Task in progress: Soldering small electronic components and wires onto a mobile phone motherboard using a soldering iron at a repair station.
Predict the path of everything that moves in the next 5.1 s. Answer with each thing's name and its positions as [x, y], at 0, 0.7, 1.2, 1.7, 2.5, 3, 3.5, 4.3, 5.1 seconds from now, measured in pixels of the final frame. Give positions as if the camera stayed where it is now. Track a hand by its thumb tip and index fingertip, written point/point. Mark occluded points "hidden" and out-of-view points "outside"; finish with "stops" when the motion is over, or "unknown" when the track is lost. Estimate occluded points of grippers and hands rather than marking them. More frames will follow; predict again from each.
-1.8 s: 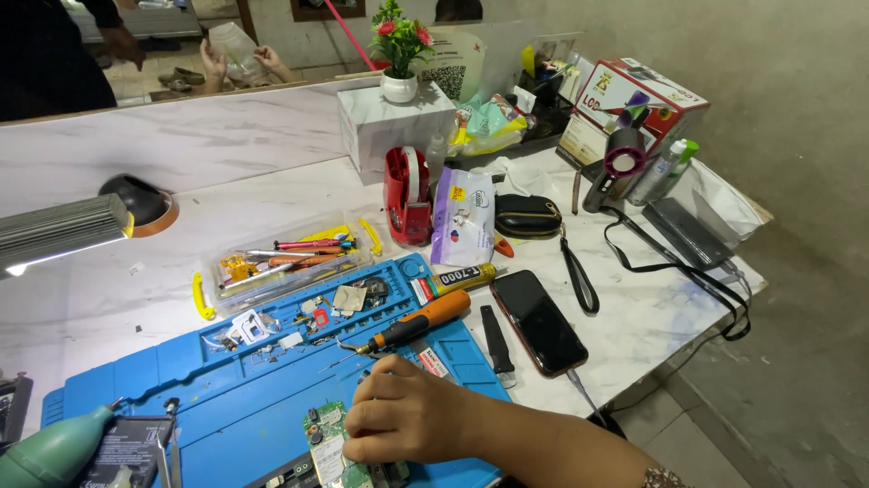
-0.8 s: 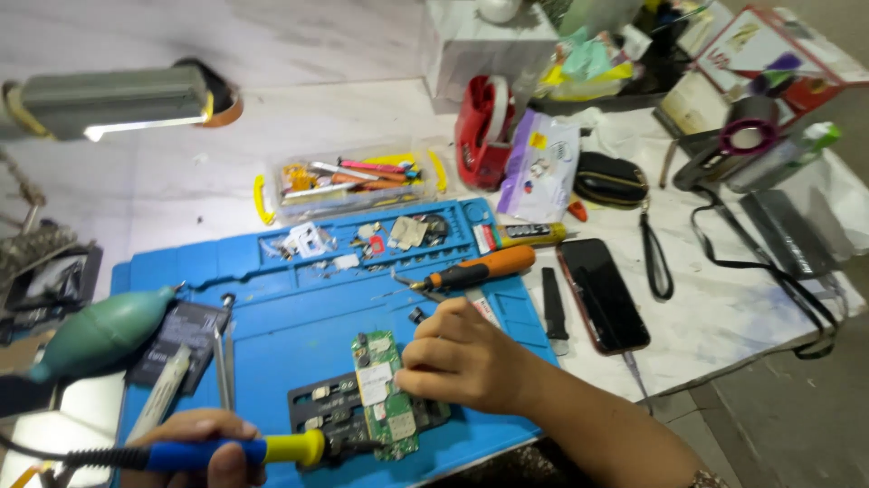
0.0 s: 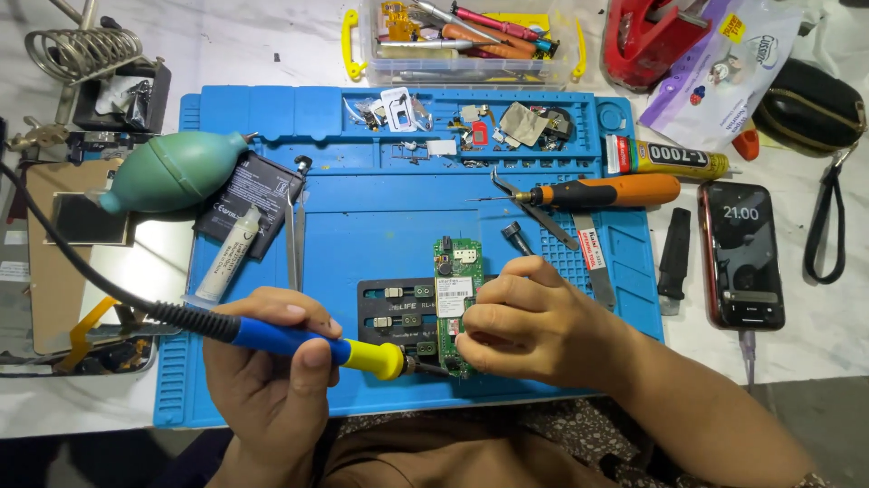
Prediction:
left hand: [310, 341]/[290, 319] [310, 326]/[279, 310] [319, 337]/[297, 314] [317, 336]/[294, 311] [324, 333]/[304, 311] [325, 332]/[302, 308] [322, 335]/[299, 310] [324, 337]/[306, 313] [328, 338]/[311, 313]
right hand: [470, 320]/[470, 344] [501, 302]/[490, 334] [481, 310]/[483, 323] [479, 304]/[480, 320] [479, 304]/[480, 319] [480, 303]/[481, 318] [480, 302]/[482, 318] [482, 298]/[480, 315] [479, 293]/[480, 311]

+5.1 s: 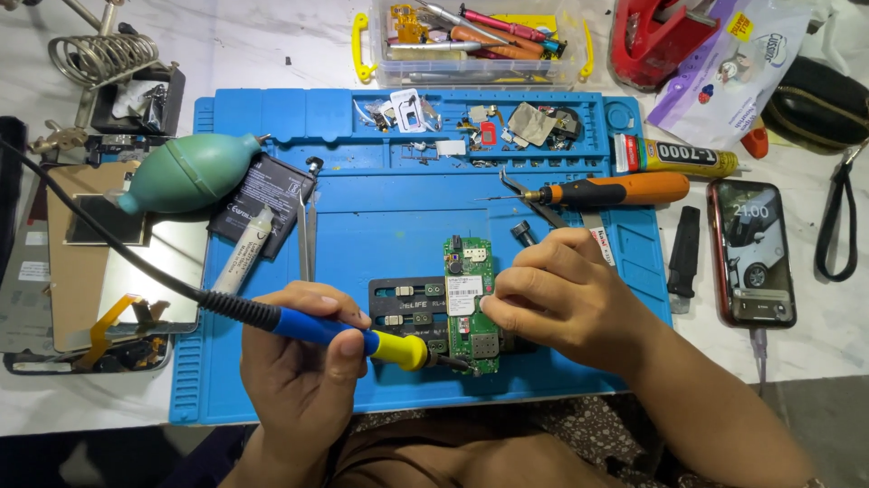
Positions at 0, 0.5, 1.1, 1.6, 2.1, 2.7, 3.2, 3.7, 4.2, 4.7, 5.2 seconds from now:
blue and yellow soldering iron: [356, 340] [354, 347] [329, 380] [332, 383] [338, 371] [343, 368] [364, 361] [376, 338] [373, 336] [363, 343] [366, 344]
thin solder wire: hidden hidden hidden hidden [584, 270] hidden hidden [553, 368] [523, 357] [517, 363] [527, 365]
left hand: [346, 335]/[328, 311] [347, 340]/[327, 314] [328, 368]/[323, 337] [328, 383]/[327, 339] [322, 369]/[319, 332] [338, 377]/[329, 329] [367, 368]/[348, 315] [376, 343]/[334, 302] [369, 334]/[326, 309] [359, 336]/[321, 308] [360, 339]/[322, 311]
right hand: [491, 291]/[492, 309] [498, 290]/[490, 301] [528, 301]/[506, 306] [545, 286]/[535, 288] [615, 259]/[603, 258] [664, 256]/[659, 258] [599, 360]/[584, 322] [547, 378]/[541, 371] [529, 367]/[522, 363] [524, 371]/[517, 370] [530, 373]/[520, 377]

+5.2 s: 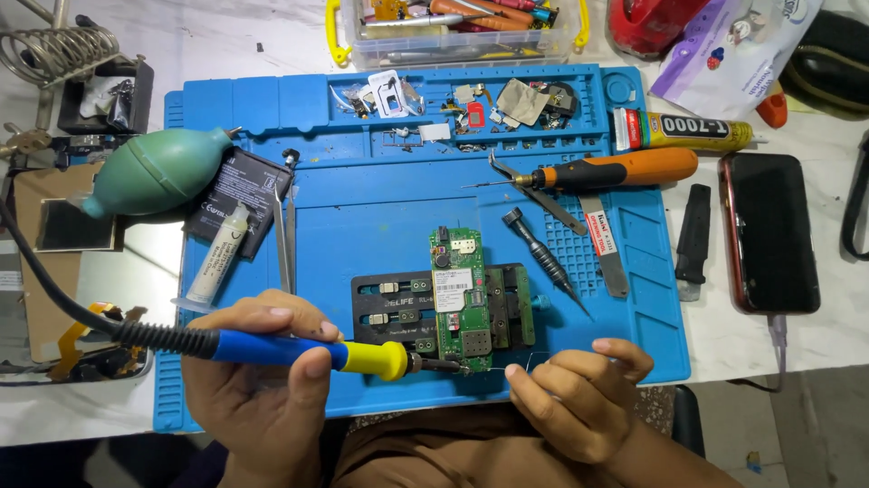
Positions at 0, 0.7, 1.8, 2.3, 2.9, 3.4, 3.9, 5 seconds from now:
blue and yellow soldering iron: [326, 355] [328, 349] [329, 349] [330, 346] [329, 346] [328, 345] [334, 337] [337, 339]
left hand: [317, 351]/[277, 321] [321, 345]/[281, 315] [322, 343]/[282, 316] [321, 340]/[280, 317] [322, 342]/[283, 318] [321, 338]/[282, 316] [327, 333]/[287, 313] [327, 333]/[287, 312]

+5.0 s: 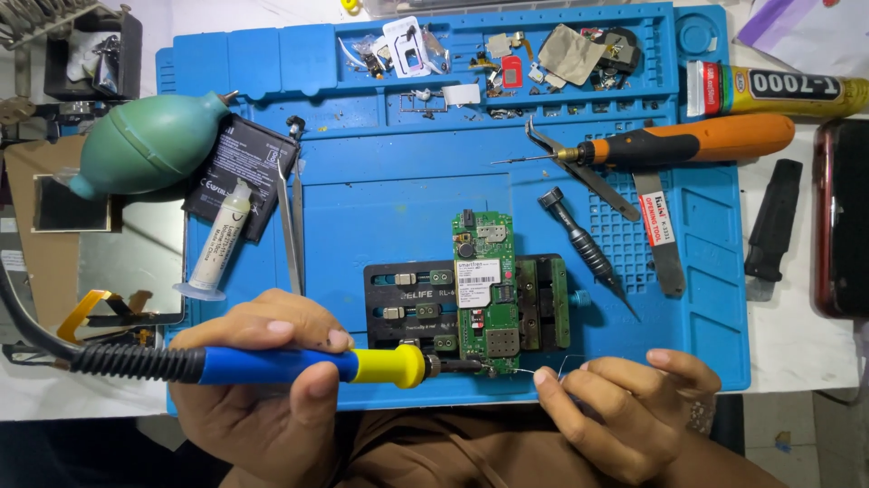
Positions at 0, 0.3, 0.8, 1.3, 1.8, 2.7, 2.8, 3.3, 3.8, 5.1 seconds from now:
left hand: [320, 363]/[275, 333] [317, 366]/[271, 336] [319, 365]/[277, 336] [324, 365]/[278, 334] [316, 368]/[271, 336] [331, 363]/[281, 332] [333, 362]/[282, 331] [325, 373]/[277, 342] [341, 364]/[294, 337] [323, 374]/[276, 344]

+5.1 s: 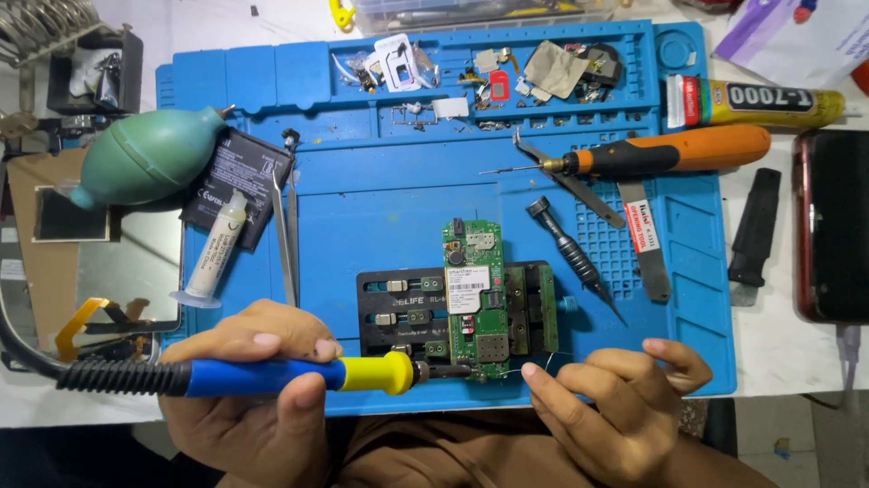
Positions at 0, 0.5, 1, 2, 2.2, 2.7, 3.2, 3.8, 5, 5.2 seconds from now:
blue and yellow soldering iron: [319, 375] [330, 376] [316, 391] [288, 439] [316, 417] [305, 399] [302, 410] [316, 403] stops
thin solder wire: [527, 370] [522, 371] [526, 387] [523, 404] [523, 407] [544, 393] [544, 381] [630, 346] [605, 335] [601, 331]
left hand: [310, 366]/[266, 339] [324, 369]/[268, 342] [310, 393]/[270, 358] [272, 454]/[242, 392] [301, 433]/[257, 376] [288, 406]/[231, 371] [289, 415]/[227, 378] [302, 411]/[259, 368] stops
right hand: [548, 373]/[525, 378] [541, 406]/[516, 380] [547, 402]/[528, 397] [537, 417]/[543, 405] [532, 415]/[534, 419] [553, 398]/[542, 391] [557, 378]/[555, 370] [654, 349]/[676, 352] [632, 385]/[665, 369] [623, 391]/[650, 364]

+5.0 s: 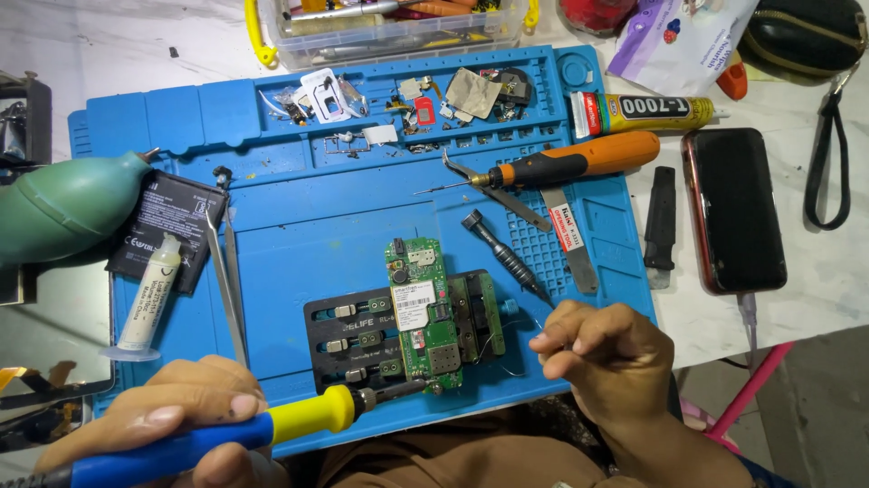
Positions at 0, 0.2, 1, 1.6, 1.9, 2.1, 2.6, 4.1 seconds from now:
blue and yellow soldering iron: [244, 434] [243, 435] [221, 443] [226, 431] [229, 429] [230, 431] [234, 429] [247, 414]
thin solder wire: [524, 329] [519, 326] [564, 371] [490, 360] [484, 365] [476, 361] [476, 363] [461, 374]
left hand: [234, 439]/[181, 404] [231, 440]/[181, 403] [209, 449]/[151, 419] [216, 439]/[155, 409] [216, 434]/[159, 408] [216, 438]/[158, 410] [227, 436]/[158, 410] [235, 417]/[177, 392]
right hand: [551, 372]/[577, 352] [544, 378]/[563, 349] [593, 347]/[587, 360] [515, 354]/[491, 364] [492, 352]/[491, 359] [494, 349]/[487, 358] [493, 364]/[490, 371] [473, 369]/[464, 380]

